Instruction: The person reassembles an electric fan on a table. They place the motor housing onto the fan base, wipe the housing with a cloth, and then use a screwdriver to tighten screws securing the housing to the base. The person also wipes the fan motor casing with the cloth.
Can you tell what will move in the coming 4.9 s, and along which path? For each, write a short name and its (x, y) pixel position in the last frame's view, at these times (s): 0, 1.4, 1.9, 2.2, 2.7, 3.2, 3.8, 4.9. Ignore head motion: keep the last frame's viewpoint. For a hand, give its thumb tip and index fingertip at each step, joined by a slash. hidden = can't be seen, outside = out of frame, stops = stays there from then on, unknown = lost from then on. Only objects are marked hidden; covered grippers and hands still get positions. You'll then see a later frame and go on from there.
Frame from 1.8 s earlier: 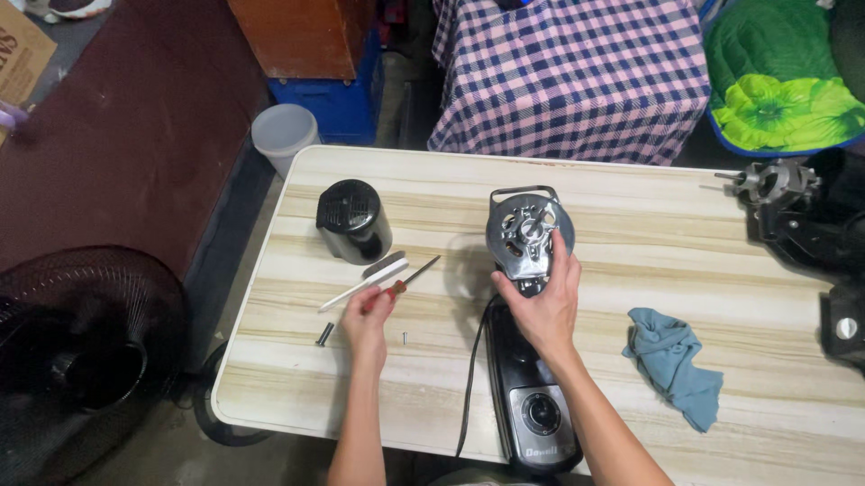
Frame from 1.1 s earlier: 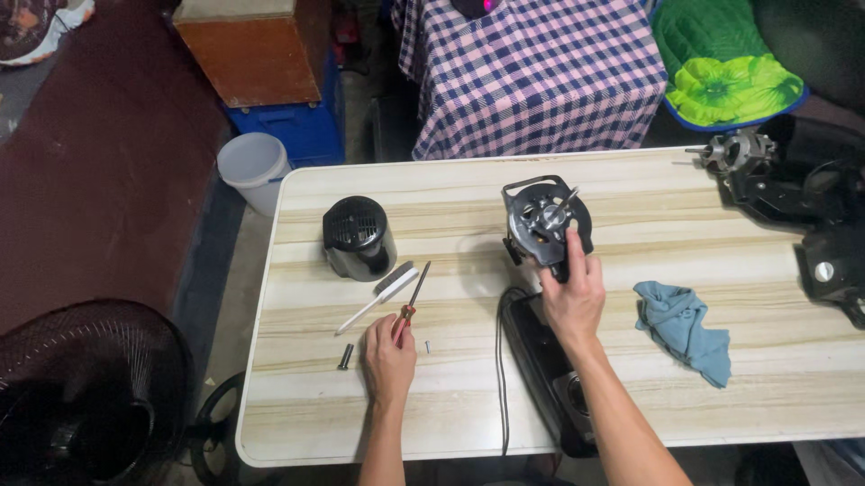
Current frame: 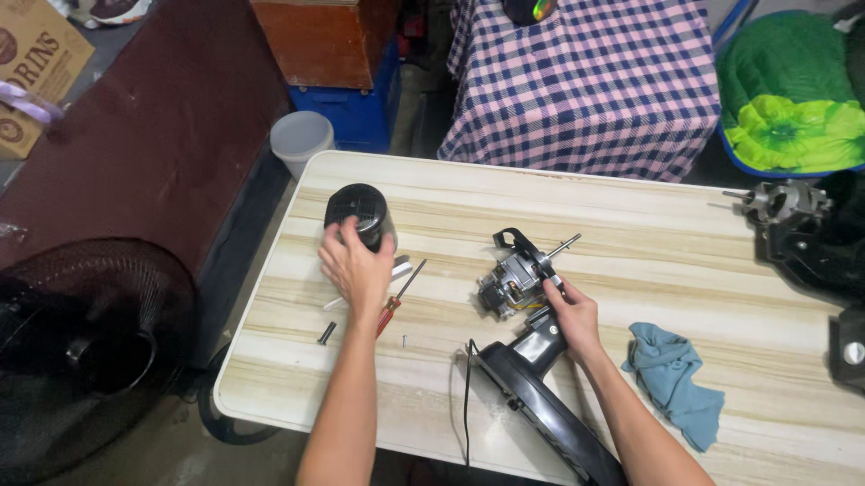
black fan base with exposed motor: (537, 348) (523, 378) stops
black cylindrical motor housing: (359, 223) (535, 285) (587, 312) (602, 326) (605, 356) (582, 393) (575, 353) (625, 374)
blue cloth: (673, 381) (673, 381) (650, 363) (638, 407) (671, 347) (657, 356) (665, 467) (693, 397)
left hand: (389, 238)/(353, 219) (477, 286)/(504, 275) (566, 307)/(591, 309) (614, 336)/(588, 299) (626, 371)/(601, 318) (581, 341)/(562, 367) (556, 337)/(555, 367) (654, 351)/(637, 350)
right hand: (549, 284)/(549, 274) (582, 288)/(574, 258) (637, 381)/(649, 361) (672, 363)/(669, 340) (656, 347)/(661, 309) (674, 347)/(643, 339) (583, 454)/(601, 394) (664, 439)/(690, 320)

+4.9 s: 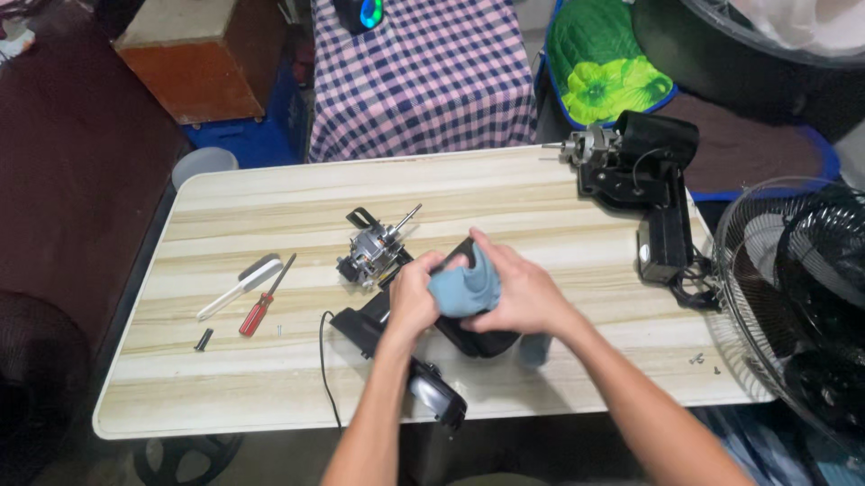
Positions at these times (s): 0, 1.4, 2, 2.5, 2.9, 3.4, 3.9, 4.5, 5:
black cylindrical motor housing: (476, 304) (449, 296) (424, 284) (419, 286) (417, 289) (441, 263) (446, 249) (460, 309) (432, 276)
blue cloth: (469, 288) (511, 342) (470, 263) (480, 307) (481, 307) (512, 258) (482, 293) (492, 259) (476, 285)
left hand: (457, 265)/(451, 271) (389, 266)/(401, 260) (418, 279)/(415, 267) (378, 278)/(391, 267) (372, 283)/(385, 272) (430, 277)/(432, 265) (423, 277)/(416, 307) (463, 311)/(413, 250) (400, 260)/(411, 262)
right hand: (463, 331)/(471, 230) (500, 247)/(468, 252) (485, 242)/(472, 221) (481, 270)/(465, 229) (489, 268)/(466, 232) (514, 241)/(519, 220) (495, 273)/(493, 237) (494, 237)/(494, 217) (441, 310)/(446, 322)

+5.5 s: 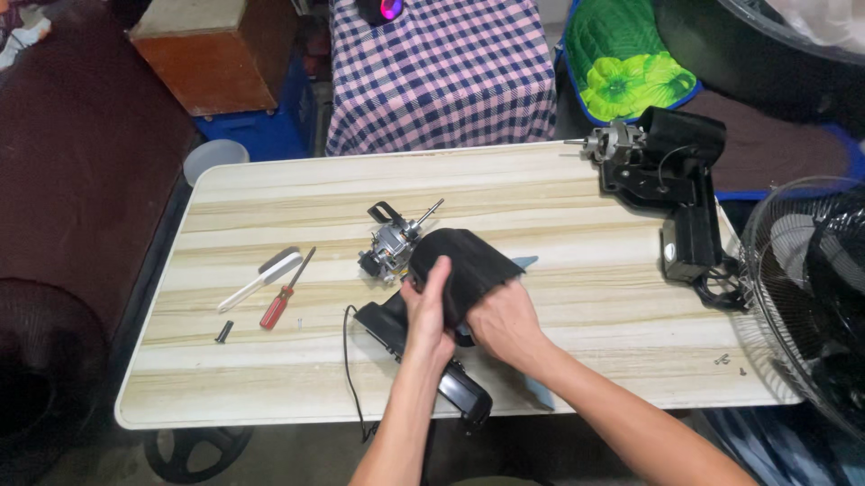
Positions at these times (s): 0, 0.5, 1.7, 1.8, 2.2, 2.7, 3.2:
black fan base with exposed motor: (395, 313) (395, 313) (395, 313) (395, 313) (395, 313) (359, 281) (345, 269)
black cylindrical motor housing: (464, 274) (495, 288) (476, 252) (468, 252) (402, 252) (283, 256) (305, 275)
blue cloth: (535, 383) (503, 384) (548, 295) stops
left hand: (445, 259)/(421, 258) (483, 274)/(442, 265) (426, 261)/(424, 266) (421, 262)/(409, 256) (406, 317)/(330, 235) (277, 284)/(234, 265) (286, 287)/(261, 279)
right hand: (480, 326)/(481, 319) (463, 287)/(465, 274) (513, 239)/(501, 237) (498, 247)/(488, 242) (435, 251)/(428, 251) (413, 212)/(422, 227) (393, 212)/(402, 235)

